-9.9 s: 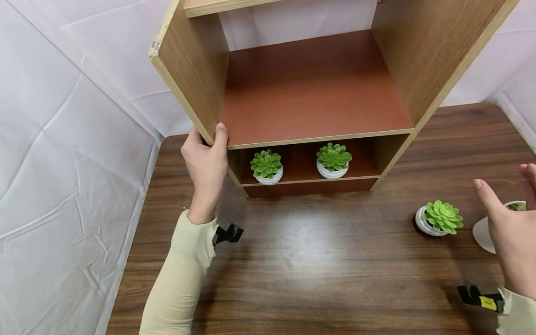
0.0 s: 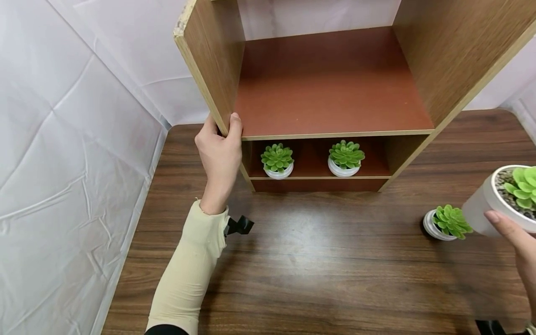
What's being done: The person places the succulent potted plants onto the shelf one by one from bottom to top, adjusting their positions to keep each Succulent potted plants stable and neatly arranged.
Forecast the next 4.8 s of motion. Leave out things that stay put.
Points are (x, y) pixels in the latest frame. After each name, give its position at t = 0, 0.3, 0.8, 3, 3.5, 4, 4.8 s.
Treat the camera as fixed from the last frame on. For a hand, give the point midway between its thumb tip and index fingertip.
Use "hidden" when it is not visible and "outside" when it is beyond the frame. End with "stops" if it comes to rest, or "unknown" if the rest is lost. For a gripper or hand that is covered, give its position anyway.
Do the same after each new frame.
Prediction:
succulent in tall white pot: (505, 201) (500, 199) (491, 195) hidden hidden (441, 171) (412, 169)

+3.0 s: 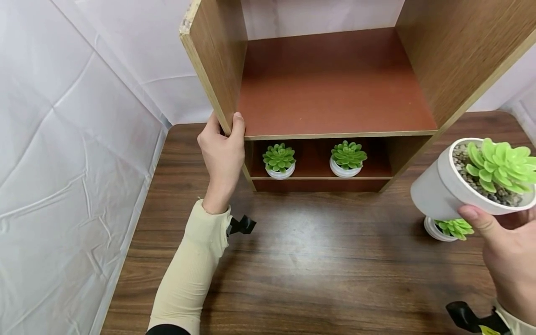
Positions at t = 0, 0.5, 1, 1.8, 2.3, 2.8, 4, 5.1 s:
succulent in tall white pot: hidden hidden (445, 172) (416, 170) (400, 163) (395, 153) (358, 112) (305, 85)

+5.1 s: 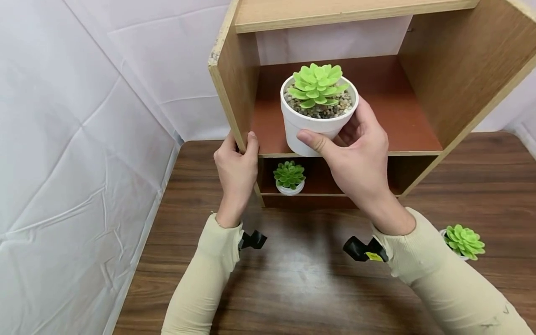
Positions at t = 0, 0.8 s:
succulent in tall white pot: (317, 109) (295, 110)
right hand: (316, 114) (296, 112)

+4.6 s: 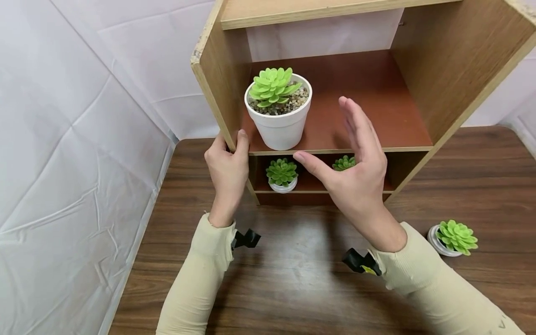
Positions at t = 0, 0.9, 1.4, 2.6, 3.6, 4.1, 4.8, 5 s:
right hand: (320, 131) (346, 141) (362, 147) (404, 170) (448, 178) (464, 186) (468, 200) (465, 208)

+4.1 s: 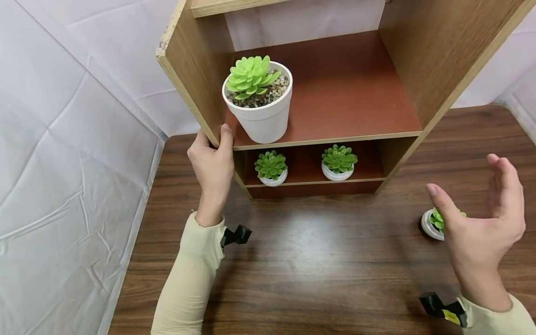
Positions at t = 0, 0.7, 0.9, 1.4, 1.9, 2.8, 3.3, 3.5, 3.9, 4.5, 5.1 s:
right hand: (454, 170) (459, 184) (457, 192) (449, 201) (449, 205) (442, 214) (440, 216) (438, 217) (436, 218) (435, 221) (433, 215)

